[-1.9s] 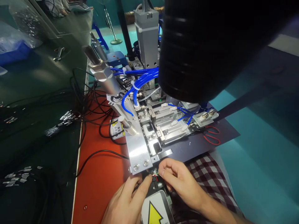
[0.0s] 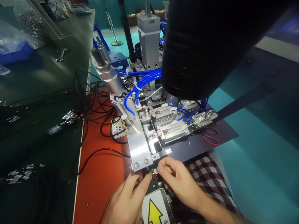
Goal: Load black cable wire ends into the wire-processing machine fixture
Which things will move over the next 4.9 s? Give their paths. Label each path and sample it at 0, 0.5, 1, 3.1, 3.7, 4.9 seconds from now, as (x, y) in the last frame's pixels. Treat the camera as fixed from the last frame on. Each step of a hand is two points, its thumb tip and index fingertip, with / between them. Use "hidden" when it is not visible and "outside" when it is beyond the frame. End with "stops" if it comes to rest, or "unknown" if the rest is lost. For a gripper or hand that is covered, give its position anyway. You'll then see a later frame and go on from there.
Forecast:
black cable with stripped wire ends: (152, 173) (153, 172) (152, 172) (163, 209) (164, 208) (165, 211)
right hand: (155, 166)/(159, 173) (159, 160)/(160, 172) (160, 165)/(159, 172) (169, 197)/(174, 212) (168, 200)/(169, 205) (166, 201)/(172, 209)

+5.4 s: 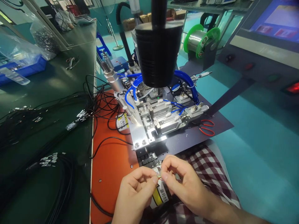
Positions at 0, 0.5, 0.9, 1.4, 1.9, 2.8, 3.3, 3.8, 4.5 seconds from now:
black cable with stripped wire ends: (158, 178) (155, 177) (156, 177) (159, 175) (161, 180) (152, 156) stops
left hand: (162, 173)/(157, 182) (159, 172)/(155, 179) (159, 172)/(155, 180) (157, 181)/(162, 180) (159, 183)/(162, 182) (139, 169)/(152, 157) stops
right hand: (160, 171)/(165, 179) (156, 180)/(160, 183) (158, 172)/(160, 176) (158, 172)/(163, 181) (160, 172)/(165, 181) (155, 153)/(159, 158) stops

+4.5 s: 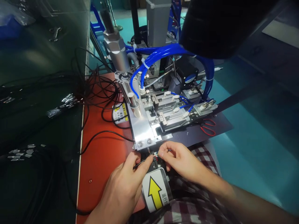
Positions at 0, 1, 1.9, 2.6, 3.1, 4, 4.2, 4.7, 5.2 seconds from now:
right hand: (159, 151)/(160, 157) (160, 152)/(161, 158) (156, 154)/(155, 156) (155, 153)/(157, 158) (158, 150)/(159, 156) (156, 149)/(162, 159) (159, 150)/(163, 162) (163, 157)/(162, 164) (159, 152)/(161, 158)

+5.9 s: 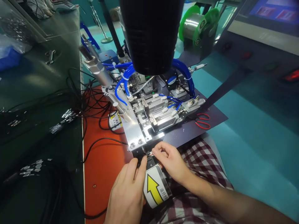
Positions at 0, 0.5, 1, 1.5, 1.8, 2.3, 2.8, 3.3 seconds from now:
black cable with stripped wire ends: (148, 156) (150, 155) (151, 153) (138, 164) (135, 165) (138, 161) (138, 161) (130, 168)
left hand: (132, 182)/(145, 158) (141, 170)/(150, 157) (140, 168)/(151, 155) (129, 197)/(131, 171) (125, 189)/(125, 168) (128, 183)/(134, 163) (128, 182)/(134, 162) (131, 183)/(130, 168)
right hand: (152, 150)/(156, 156) (152, 148)/(157, 155) (152, 144)/(157, 155) (152, 147)/(156, 155) (152, 149)/(156, 157) (153, 146)/(157, 155) (154, 147)/(157, 154) (182, 156)/(184, 156)

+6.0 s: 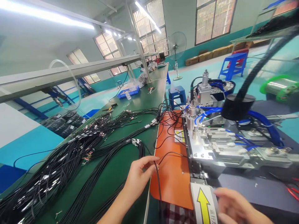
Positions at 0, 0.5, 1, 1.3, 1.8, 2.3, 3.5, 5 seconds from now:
black cable with stripped wire ends: (158, 184) (206, 192) (215, 199) (220, 197) (219, 190) (217, 191) (218, 195) (216, 194)

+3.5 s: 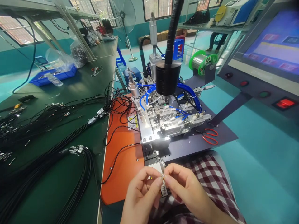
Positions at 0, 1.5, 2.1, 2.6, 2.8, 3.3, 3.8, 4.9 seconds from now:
black cable with stripped wire ends: (162, 178) (161, 177) (161, 178) (160, 175) (158, 171) (157, 161) stops
left hand: (163, 174)/(161, 180) (163, 176)/(161, 172) (161, 174)/(160, 183) (161, 173)/(162, 177) (160, 170)/(161, 170) (158, 159)/(158, 161) (156, 161)/(157, 161) (156, 162)/(156, 161)
right hand: (162, 174)/(166, 183) (163, 174)/(166, 179) (163, 178)/(167, 183) (162, 166)/(166, 175) (161, 162)/(164, 172) (156, 161)/(161, 169) (158, 155)/(161, 163) (158, 159)/(160, 166)

